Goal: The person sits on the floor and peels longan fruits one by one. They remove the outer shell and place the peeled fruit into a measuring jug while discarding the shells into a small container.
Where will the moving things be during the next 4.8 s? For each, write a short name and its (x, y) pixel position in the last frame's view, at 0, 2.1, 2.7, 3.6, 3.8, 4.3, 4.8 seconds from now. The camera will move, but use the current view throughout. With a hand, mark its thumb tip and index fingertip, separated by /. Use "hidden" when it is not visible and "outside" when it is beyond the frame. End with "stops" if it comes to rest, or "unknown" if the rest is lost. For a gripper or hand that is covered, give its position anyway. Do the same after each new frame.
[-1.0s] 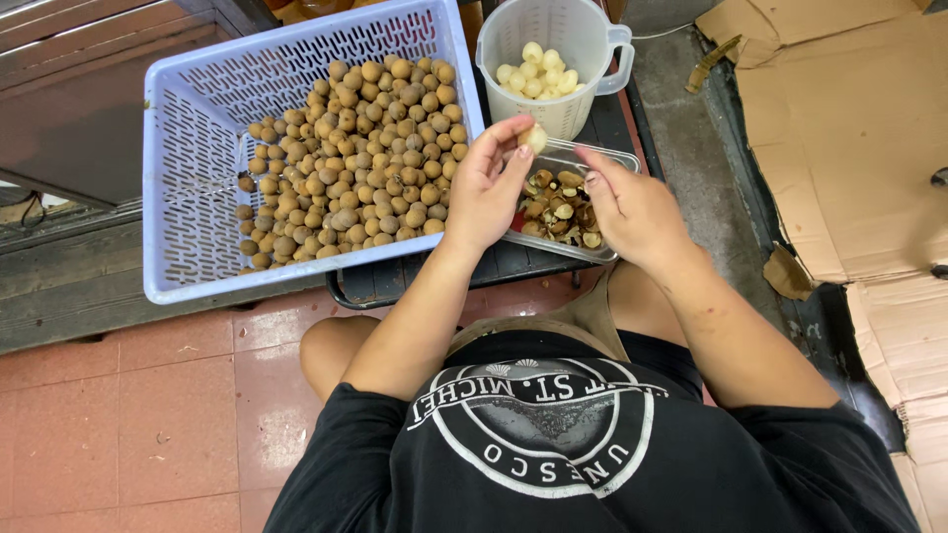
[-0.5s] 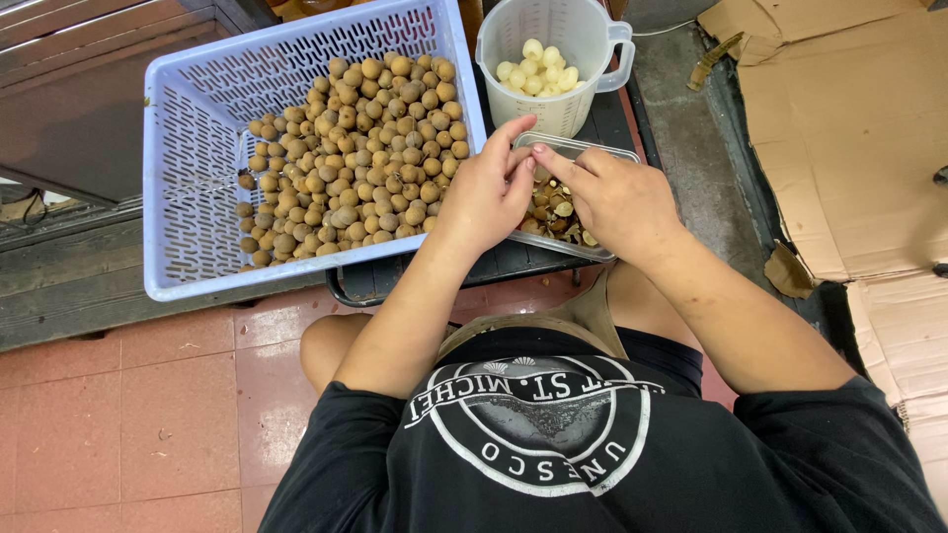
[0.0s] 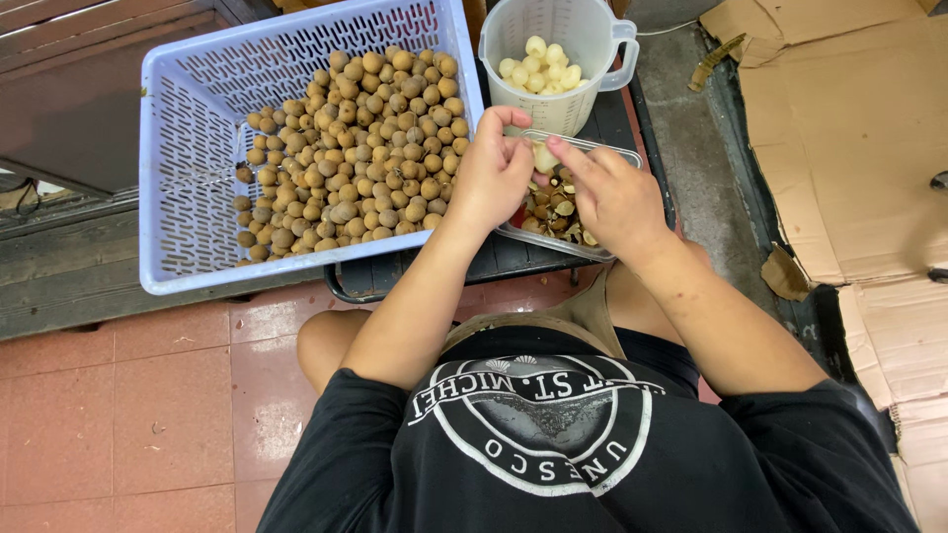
small metal peeling knife: hidden hidden (620, 214) (600, 223) (601, 224) (606, 221) (642, 113)
longan fruit: hidden hidden (384, 187) (402, 166) (388, 172) stops
left hand: (530, 144)/(529, 122) (408, 121)/(412, 104) (386, 180)/(382, 183) (404, 156)/(397, 169) (391, 160)/(381, 177) (394, 157)/(381, 177) (390, 157)/(388, 165)

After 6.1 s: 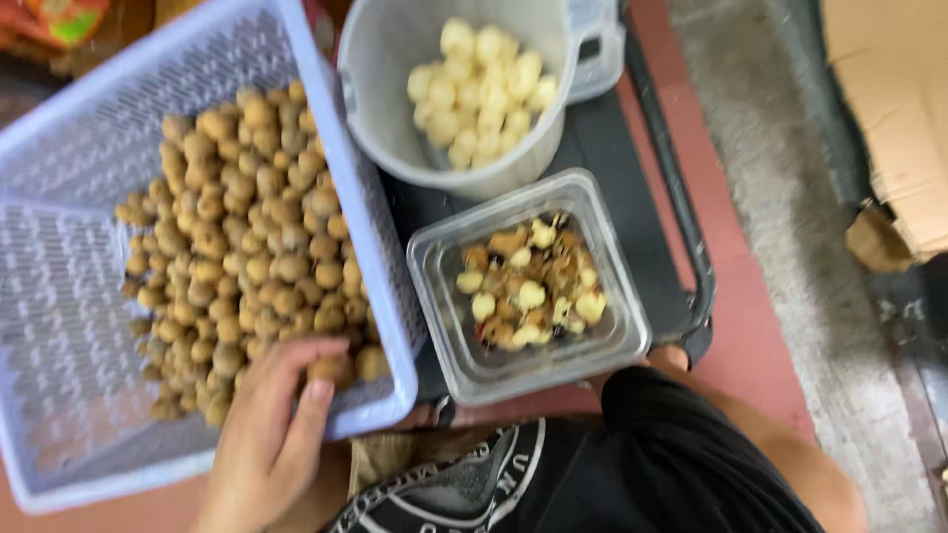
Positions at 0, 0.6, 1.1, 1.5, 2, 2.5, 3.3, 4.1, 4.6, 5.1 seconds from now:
small metal peeling knife: hidden hidden (591, 342) (944, 440) (709, 355) (651, 415) hidden hidden (620, 442) (624, 350)
longan fruit: (330, 372) (296, 364) (328, 328) (534, 407) (569, 396) (548, 397) (570, 419) (583, 435) (592, 446) (595, 473)
left hand: (324, 382)/(334, 349) (301, 367)/(306, 334) (343, 338)/(316, 317) (524, 436)/(507, 380) (543, 418)/(562, 361) (520, 412)/(549, 367) (556, 432)/(583, 389) (627, 458)/(628, 420) (583, 454)/(608, 430) (587, 468)/(618, 457)
right hand: (573, 288)/(583, 282) (587, 300)/(590, 296) (607, 355)/(603, 348) (852, 466)/(858, 428) (721, 377)/(681, 342) (671, 437)/(646, 401) (649, 527)/(562, 489) (675, 405)/(648, 361) (645, 456)/(589, 405) (629, 371)/(599, 331)

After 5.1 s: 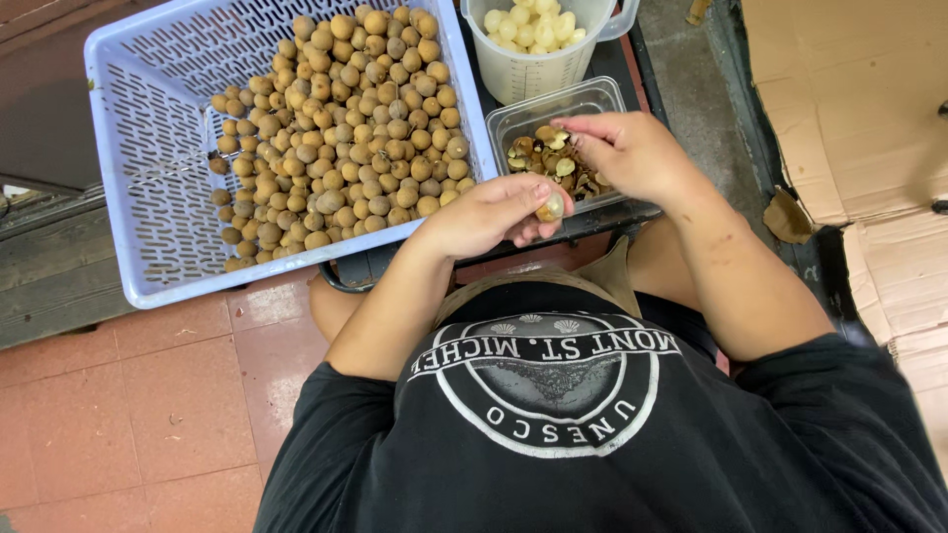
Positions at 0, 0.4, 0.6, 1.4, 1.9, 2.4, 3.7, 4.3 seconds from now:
small metal peeling knife: (570, 141) (585, 139) (567, 156) (552, 154) (558, 153) (550, 159) (542, 135) (640, 75)
longan fruit: (550, 207) (534, 148) (537, 144) (536, 150) (536, 148) hidden (520, 131) (504, 123)
left hand: (545, 189)/(565, 204) (528, 161)/(537, 126) (527, 160)/(531, 123) (530, 159)/(537, 136) (530, 142)/(537, 130) (540, 125)/(527, 163) (521, 91)/(524, 152) (507, 130)/(511, 110)
right hand: (573, 151)/(555, 133) (590, 165)/(590, 139) (582, 173)/(578, 156) (563, 171)/(565, 156) (565, 164)/(572, 153) (561, 168)/(566, 163) (552, 132)/(548, 147) (613, 100)/(635, 93)

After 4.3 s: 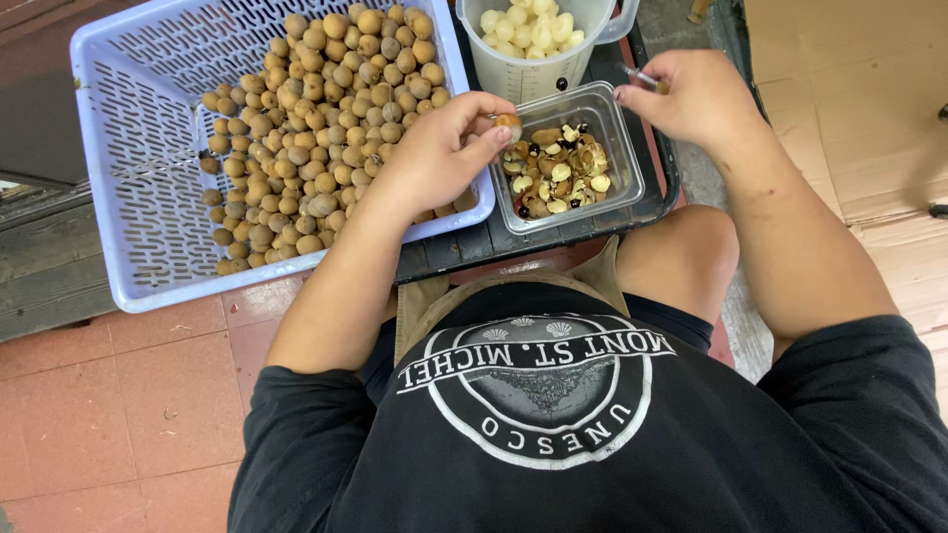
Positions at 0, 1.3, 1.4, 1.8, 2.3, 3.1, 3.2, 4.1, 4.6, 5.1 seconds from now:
small metal peeling knife: (643, 78) hidden hidden (711, 53) (650, 91) (559, 148) (568, 145) (586, 140) (559, 165) (548, 147)
longan fruit: (507, 126) (495, 117) (491, 115) (506, 116) (493, 97) (546, 140) (553, 146) (549, 146) (539, 136) (528, 126)
left hand: (509, 133)/(513, 113) (495, 135)/(494, 105) (495, 136)/(494, 105) (505, 129)/(509, 99) (500, 111)/(498, 80) (545, 142)/(554, 117) (544, 141)/(553, 119) (539, 161)/(543, 125) (547, 162)/(555, 140) (529, 144)/(535, 131)
right hand: (616, 103)/(637, 96) (649, 67)/(651, 39) (648, 62)/(654, 32) (668, 75)/(667, 64) (695, 119)/(682, 104) (563, 151)/(566, 131) (565, 151)/(567, 134) (567, 157)/(554, 138) (573, 170)/(561, 150) (542, 159)/(553, 143)

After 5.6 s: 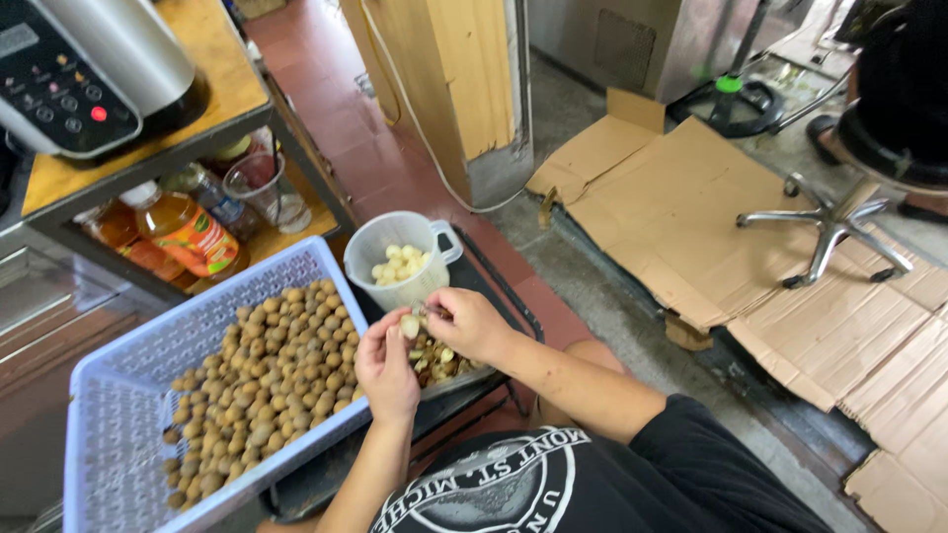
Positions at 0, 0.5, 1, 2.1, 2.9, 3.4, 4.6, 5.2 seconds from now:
small metal peeling knife: (431, 309) (458, 319) hidden hidden (432, 338) hidden hidden (440, 339)
longan fruit: (410, 326) (383, 323) (407, 332) hidden hidden hidden hidden hidden
longan fruit: hidden hidden hidden hidden (306, 295) (401, 347) (417, 355) (415, 338)
left hand: (395, 328)/(398, 316) (375, 330)/(375, 310) (410, 342)/(404, 323) (384, 349)/(392, 328) (308, 312)/(304, 289) (390, 347)/(405, 333) (405, 342)/(429, 354) (412, 344)/(413, 326)
right hand: (426, 318)/(430, 310) (452, 327)/(453, 318) (437, 347)/(406, 322) (446, 259)/(444, 251) (439, 343)/(421, 335) (426, 350)/(383, 336) (442, 332)/(425, 322) (457, 345)/(449, 340)

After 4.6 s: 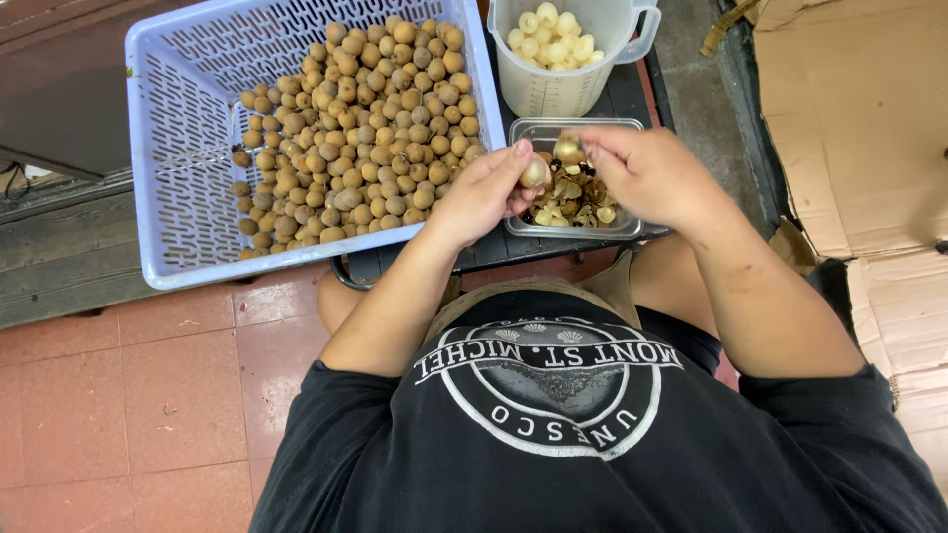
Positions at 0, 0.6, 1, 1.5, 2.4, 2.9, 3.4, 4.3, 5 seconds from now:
small metal peeling knife: hidden (575, 166) (570, 156) (560, 163) (555, 183) (551, 180) (567, 159) (571, 169) (573, 171)
longan fruit: (533, 172) (545, 150) (546, 146) (544, 154) (541, 188) (532, 175) (531, 156) (553, 158) (554, 161)
left hand: (527, 149)/(547, 176) (540, 158)/(547, 133) (540, 156)/(544, 126) (534, 143)/(545, 142) (539, 140)/(533, 197) (525, 130)/(537, 182) (519, 131)/(529, 158) (547, 171)/(557, 133) (542, 172)/(556, 143)
right hand: (586, 158)/(568, 135) (595, 183)/(586, 172) (584, 171)/(578, 158) (567, 181)/(568, 163) (571, 193)/(566, 180) (559, 178)/(547, 195) (576, 162)/(564, 176) (577, 181)/(564, 133) (576, 174)/(561, 151)

